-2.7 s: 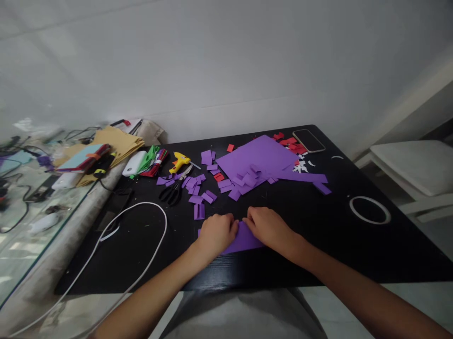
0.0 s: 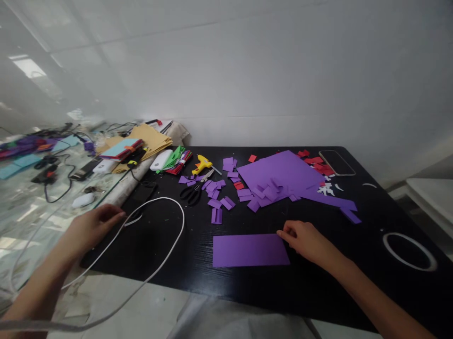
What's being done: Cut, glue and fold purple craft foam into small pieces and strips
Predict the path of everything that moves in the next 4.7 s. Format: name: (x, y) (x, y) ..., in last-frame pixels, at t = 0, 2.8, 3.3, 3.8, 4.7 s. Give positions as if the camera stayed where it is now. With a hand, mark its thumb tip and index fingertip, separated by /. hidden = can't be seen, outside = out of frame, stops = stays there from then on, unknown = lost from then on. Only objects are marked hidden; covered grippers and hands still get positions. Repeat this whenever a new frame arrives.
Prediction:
folded purple foam sheet: (250, 250) (250, 250) (250, 250) (250, 250) (244, 237)
right hand: (280, 230)/(287, 241) (276, 229)/(285, 239) (276, 228)/(285, 239) (277, 229)/(286, 239) (248, 239)/(248, 226)

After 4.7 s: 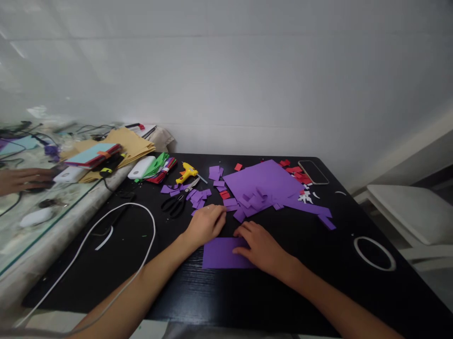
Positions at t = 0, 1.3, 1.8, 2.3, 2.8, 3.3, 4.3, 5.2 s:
folded purple foam sheet: (230, 252) (235, 233) (233, 224) (238, 217) (236, 228) (237, 231) (232, 231) (236, 233)
left hand: (225, 215)/(228, 213) (229, 224)/(228, 223) (223, 208)/(221, 204) (216, 212)/(222, 195) (230, 218)/(226, 210) (229, 220)/(228, 209) (230, 220)/(231, 212) (223, 205)/(213, 197)
right hand: (234, 253)/(234, 239) (235, 246)/(233, 221) (238, 242)/(238, 214) (237, 240)/(241, 211) (248, 226)/(240, 225) (247, 235)/(242, 227) (245, 222)/(242, 217) (240, 229)/(235, 228)

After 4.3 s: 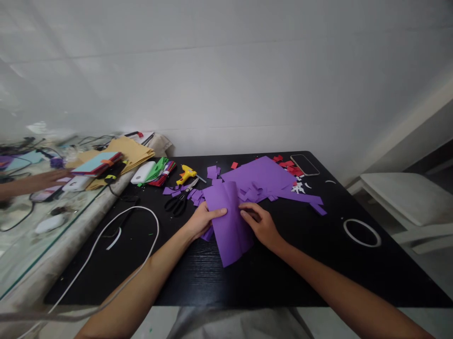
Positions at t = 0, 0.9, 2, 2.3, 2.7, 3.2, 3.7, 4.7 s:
folded purple foam sheet: (230, 222) (234, 223) (224, 224) (215, 217) (225, 207) (230, 228) (228, 231) (230, 205)
left hand: (227, 211)/(228, 205) (220, 199)/(211, 193) (222, 200)/(219, 201) (213, 194)/(211, 192) (211, 196)/(210, 193) (211, 195)/(213, 196) (227, 219)/(228, 222) (203, 188)/(202, 193)
right hand: (241, 212)/(239, 209) (236, 218)/(232, 219) (231, 222)/(237, 236) (230, 227)/(230, 234) (246, 205)/(245, 207) (247, 207)/(247, 211) (242, 210)/(242, 211) (255, 196)/(254, 201)

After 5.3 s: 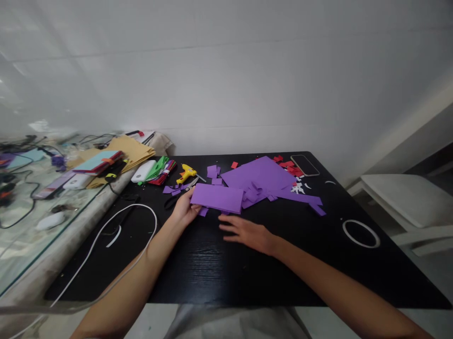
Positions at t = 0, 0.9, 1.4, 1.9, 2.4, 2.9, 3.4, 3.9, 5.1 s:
folded purple foam sheet: (217, 198) (241, 244) (239, 237) (235, 250) (239, 263) (240, 267) (240, 267) (240, 266) (240, 262)
left hand: (198, 188)/(196, 191) (224, 202)/(226, 203) (222, 202)/(221, 199) (227, 209)/(227, 208) (231, 220)/(231, 220) (233, 218)/(231, 221) (235, 218)/(232, 221) (234, 217)/(232, 220) (233, 213)/(229, 218)
right hand: (239, 225)/(223, 222) (237, 223)/(224, 225) (234, 222)/(230, 209) (239, 211)/(236, 201) (236, 218)/(236, 217) (236, 218)/(234, 218) (236, 217)/(236, 220) (236, 217)/(236, 220) (237, 213)/(236, 214)

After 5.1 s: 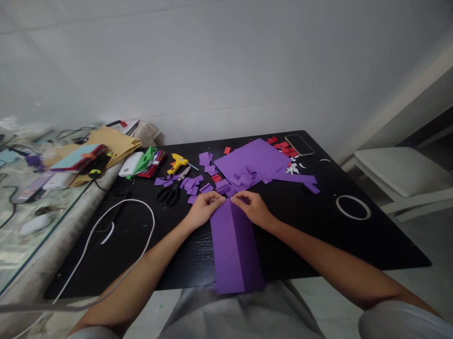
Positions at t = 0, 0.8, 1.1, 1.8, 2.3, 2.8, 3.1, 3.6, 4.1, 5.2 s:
folded purple foam sheet: (236, 245) (226, 234) (222, 225) (221, 216) (215, 216) (216, 210) (216, 209) (220, 213) (225, 213) (225, 212)
left hand: (227, 199)/(224, 204) (217, 189)/(213, 194) (216, 187)/(210, 197) (210, 184)/(200, 196) (209, 183)/(205, 195) (208, 183)/(201, 195) (206, 184)/(200, 195) (211, 185)/(203, 196) (211, 187)/(205, 197) (210, 187)/(206, 197)
right hand: (232, 198)/(231, 200) (233, 194)/(235, 199) (234, 192)/(238, 198) (237, 189)/(240, 196) (233, 194)/(241, 200) (235, 192)/(243, 198) (235, 191)/(243, 198) (235, 193)/(238, 197) (233, 193)/(239, 204) (234, 192)/(239, 204)

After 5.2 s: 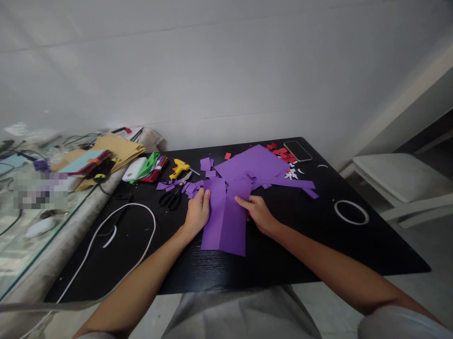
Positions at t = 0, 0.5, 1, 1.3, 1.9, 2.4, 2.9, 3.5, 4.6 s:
folded purple foam sheet: (225, 217) (225, 215) (221, 215) (225, 209) (224, 206) (222, 206) (221, 204) (222, 199) (222, 197)
right hand: (234, 197)/(240, 208) (235, 196)/(239, 207) (230, 204)/(233, 211) (233, 200)/(234, 205) (233, 198)/(232, 201) (232, 200)/(231, 200) (233, 199)/(232, 196) (235, 197)/(232, 192) (236, 195)/(235, 192)

